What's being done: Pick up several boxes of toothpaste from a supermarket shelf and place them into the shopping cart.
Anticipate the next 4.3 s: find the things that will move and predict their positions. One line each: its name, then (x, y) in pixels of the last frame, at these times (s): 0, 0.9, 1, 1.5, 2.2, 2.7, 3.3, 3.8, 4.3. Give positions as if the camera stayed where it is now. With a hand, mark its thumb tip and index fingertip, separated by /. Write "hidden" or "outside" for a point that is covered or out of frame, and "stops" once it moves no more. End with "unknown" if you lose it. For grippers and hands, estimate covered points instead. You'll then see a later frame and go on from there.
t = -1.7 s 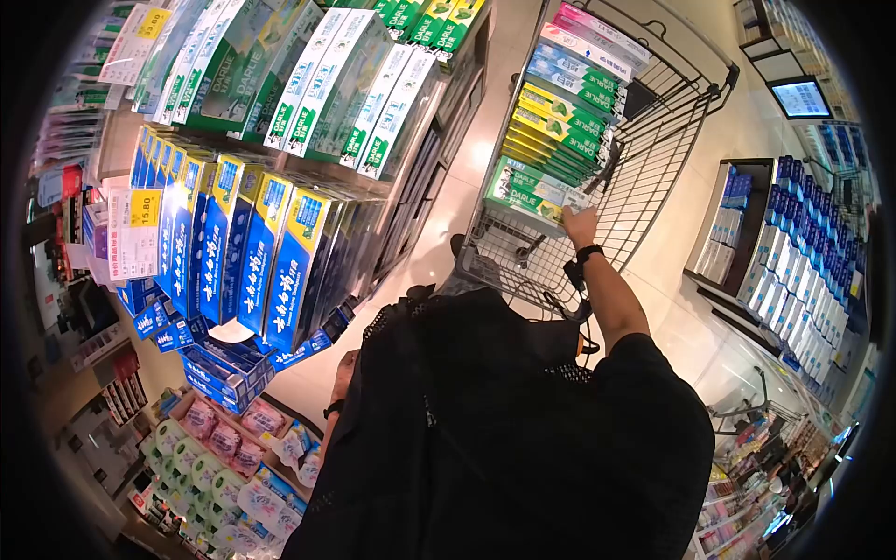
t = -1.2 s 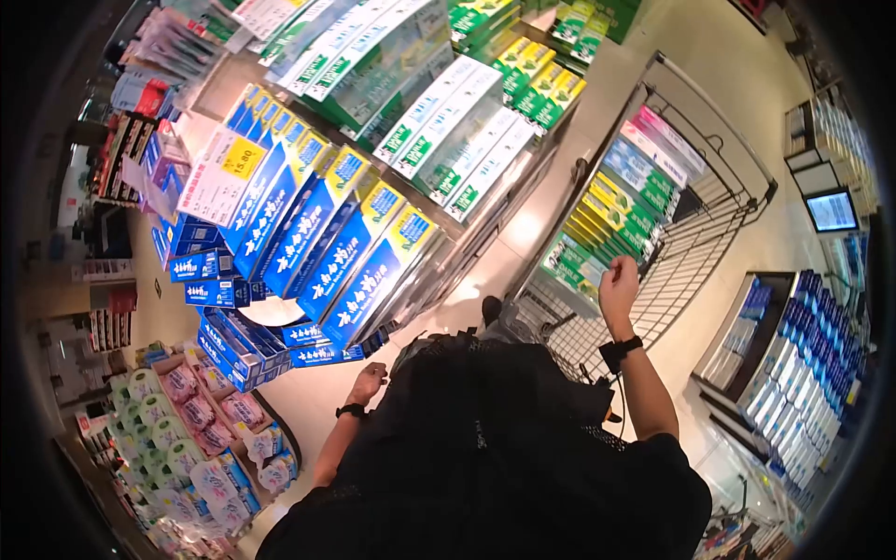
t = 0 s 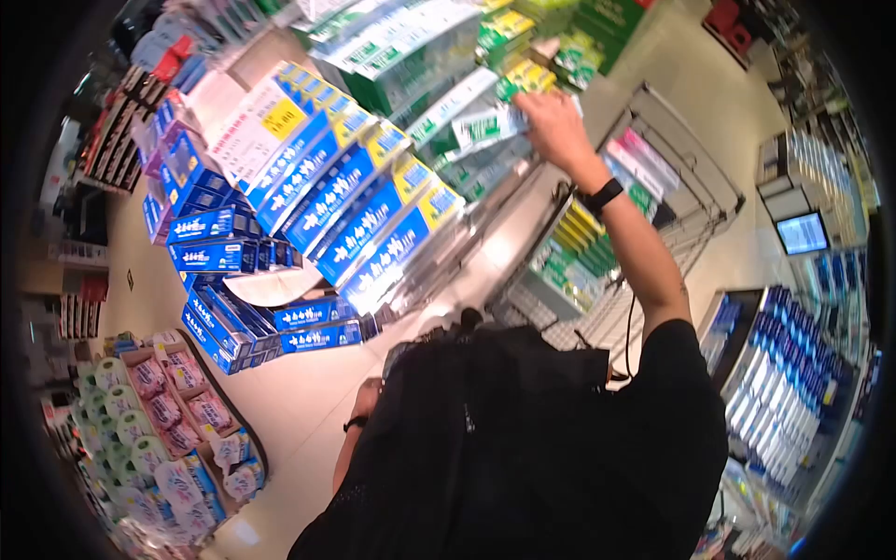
green Darlie toothpaste multipack: (511, 123) (562, 238) (560, 238) (561, 237) (570, 235) (570, 235) (570, 235) hidden hidden
green Darlie toothpaste multipack: (451, 108) (451, 108) (451, 108) (451, 108) (451, 108) (437, 93) (617, 175) (568, 231) (566, 230)
right hand: (531, 105)/(521, 84) (574, 233)/(582, 218) (577, 231)/(586, 217) (579, 249)/(591, 262) (533, 131)/(531, 113) (446, 87)/(424, 79) (635, 177)/(644, 147) (573, 216)/(579, 203) (582, 245)/(589, 254)

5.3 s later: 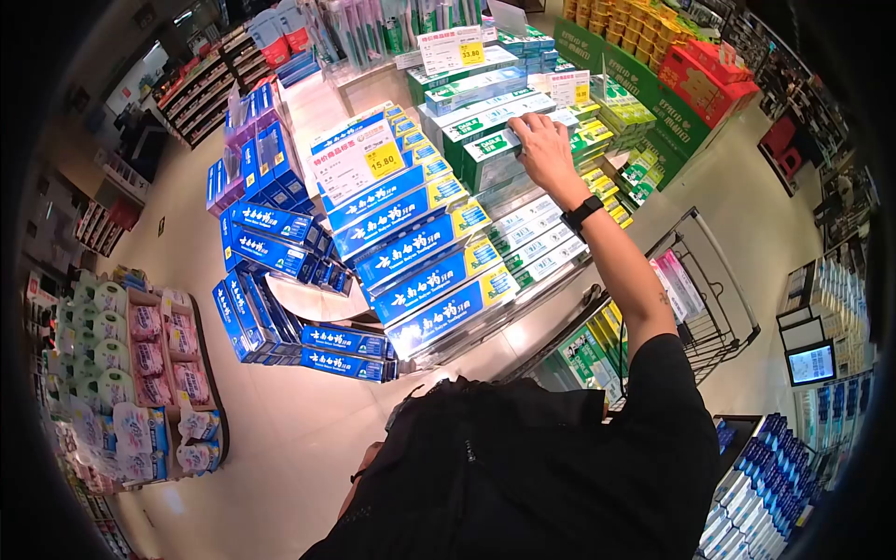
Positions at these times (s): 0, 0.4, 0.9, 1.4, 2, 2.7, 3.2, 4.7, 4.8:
wire shopping cart: (651, 319) (651, 319) (651, 319) (651, 319) (651, 319) (637, 356) (610, 397) stops
green Darlie toothpaste multipack: (518, 143) (583, 152) (616, 354) (596, 349) (594, 349) (564, 391) stops
left hand: (391, 434)/(393, 438) (393, 420)/(393, 425) (393, 381)/(391, 386) (394, 384)/(396, 387) (398, 400)/(396, 398) (405, 436)/(406, 436) (422, 528)/(426, 528) (511, 487)/(495, 475) (503, 487)/(491, 476)
right hand: (523, 149)/(511, 121) (607, 184)/(624, 161) (627, 346)/(638, 331) (613, 361)/(627, 353) (615, 367)/(611, 374) (573, 444)/(582, 438) (570, 473)/(574, 459) (653, 499)/(657, 482) (653, 493)/(657, 476)

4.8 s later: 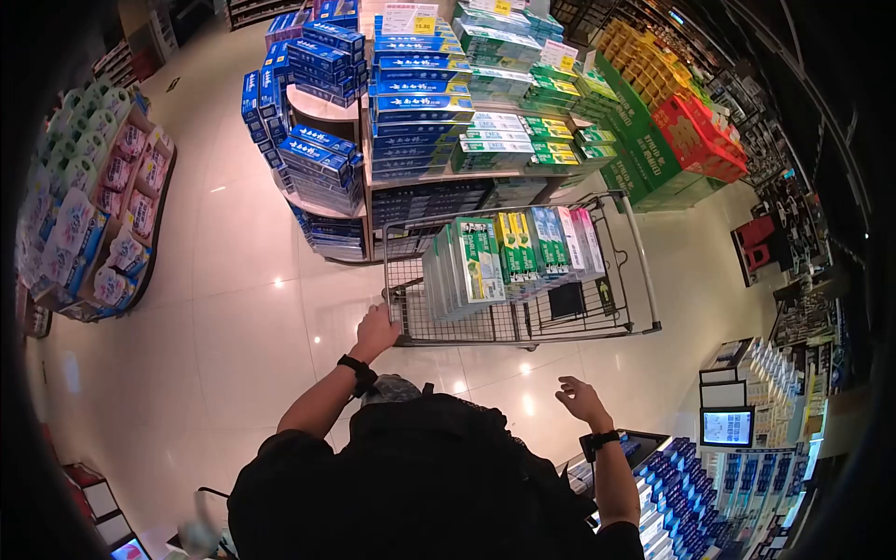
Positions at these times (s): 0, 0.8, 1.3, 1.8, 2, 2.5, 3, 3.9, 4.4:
pair of blue toothpaste boxes: (420, 98) (419, 99) (420, 99) (423, 108) (425, 140) (434, 262) (409, 273) (410, 281) (413, 262)
left hand: (393, 321)/(385, 306) (413, 114)/(415, 69) (417, 115)/(418, 71) (415, 122)/(413, 78) (417, 162)/(407, 110) (451, 264)/(444, 278) (432, 279)/(396, 281) (411, 288)/(396, 306) (437, 280)/(433, 283)
right hand: (556, 391)/(561, 376) (555, 338)/(553, 330) (552, 331)/(550, 324) (551, 334)/(549, 327) (552, 339)/(550, 332) (556, 324)/(554, 320) (564, 342)/(563, 326) (551, 344)/(552, 324) (551, 343)/(554, 320)

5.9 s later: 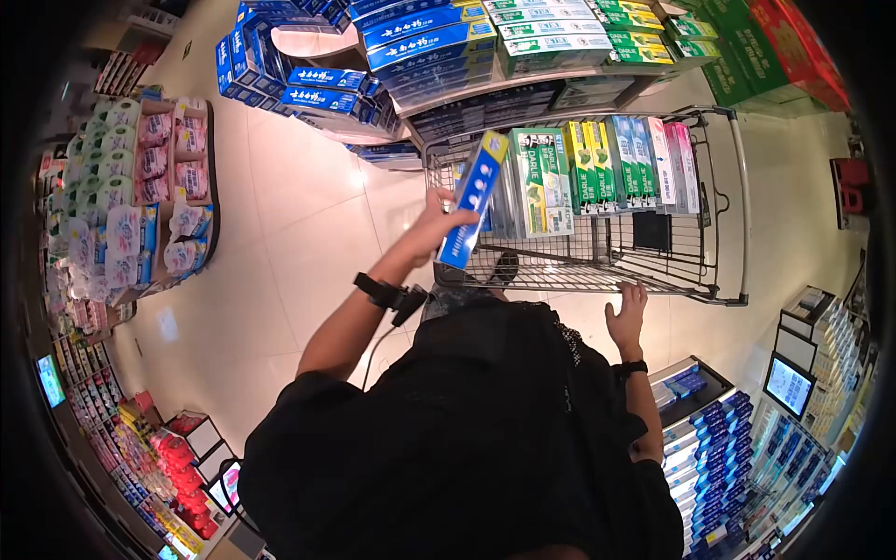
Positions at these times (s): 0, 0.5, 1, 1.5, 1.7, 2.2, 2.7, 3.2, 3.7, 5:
pair of blue toothpaste boxes: (472, 200) (466, 183) (473, 182) (470, 187) (470, 187) (470, 187) (470, 187) hidden hidden hidden
pair of blue toothpaste boxes: (427, 34) (427, 34) (427, 34) (427, 34) (427, 34) (429, 34) (430, 35) (482, 218) (467, 187) (473, 183)
left hand: (471, 203)/(445, 178) (492, 206)/(457, 193) (479, 205)/(448, 194) (474, 218)/(482, 222) (496, 185)/(486, 183) (426, 66)/(411, 20) (419, 78)/(410, 36) (490, 230)/(471, 217) (487, 203)/(454, 197) (468, 162)/(458, 152)

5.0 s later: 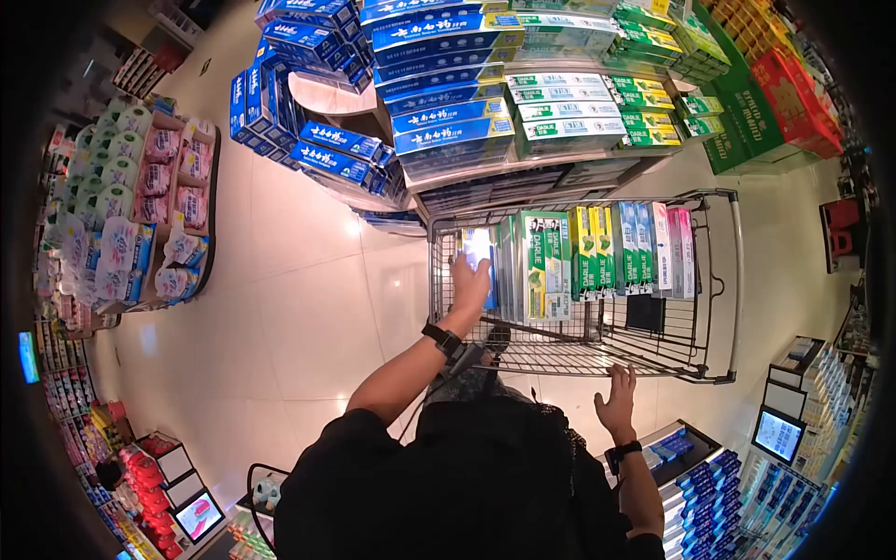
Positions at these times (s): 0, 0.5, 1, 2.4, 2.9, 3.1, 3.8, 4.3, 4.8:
pair of blue toothpaste boxes: (440, 25) (440, 25) (450, 20) (522, 303) (479, 270) (480, 260) (475, 270) stops
pair of blue toothpaste boxes: hidden hidden hidden (452, 68) (452, 68) (452, 68) (452, 68) (443, 46) (446, 60)
left hand: (479, 250)/(470, 238) (447, 47)/outside (442, 57)/outside (512, 318)/(481, 250) (493, 282)/(451, 258) (494, 272)/(454, 248) (486, 262)/(468, 251) (441, 70)/(436, 11) (436, 86)/(434, 28)
right hand: (600, 388)/(610, 361) (596, 389)/(608, 366) (594, 383)/(607, 363) (594, 390)/(604, 367) (599, 390)/(608, 360) (599, 388)/(608, 355) (590, 380)/(602, 352) (594, 367)/(602, 350) (585, 381)/(593, 364)

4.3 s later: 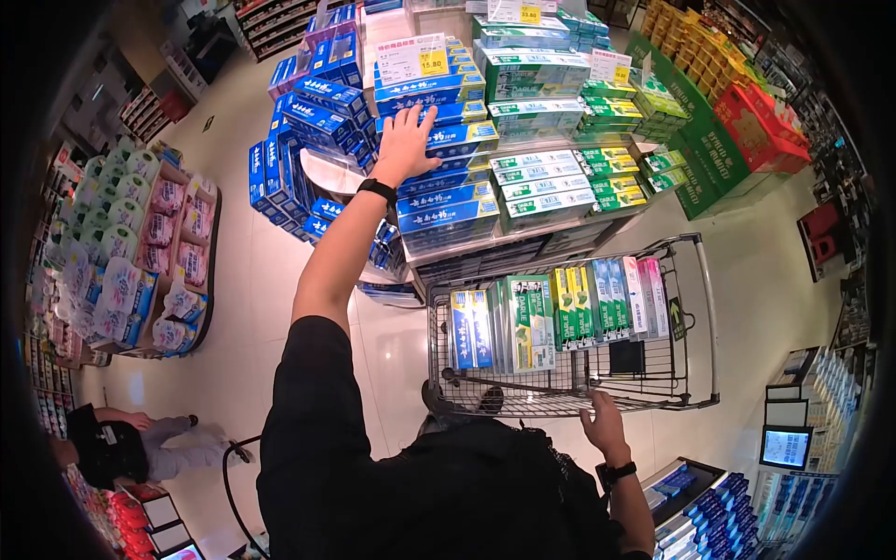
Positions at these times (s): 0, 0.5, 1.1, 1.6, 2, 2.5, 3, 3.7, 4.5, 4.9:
pair of blue toothpaste boxes: (440, 136) (442, 148) (478, 250) (476, 328) (479, 324) (478, 323) (478, 323) (478, 323) hidden hidden
pair of blue toothpaste boxes: hidden hidden (436, 148) (436, 148) (436, 148) (436, 148) (436, 148) (455, 174) (482, 318) (483, 317)
left hand: (437, 157)/(433, 103) (433, 171)/(431, 118) (468, 278)/(442, 211) (487, 339)/(452, 327) (491, 334)/(452, 314) (490, 331)/(460, 311) (440, 167)/(427, 118) (455, 204)/(430, 157) (501, 329)/(459, 312) (492, 320)/(459, 310)
right hand: (583, 407)/(590, 391) (577, 421)/(583, 405) (581, 406)/(585, 390) (588, 408)/(591, 391) (594, 423)/(598, 406) (580, 417)/(584, 399) (578, 423)/(583, 406) (576, 425)/(581, 408) (595, 424)/(600, 407) (597, 429)/(602, 413)

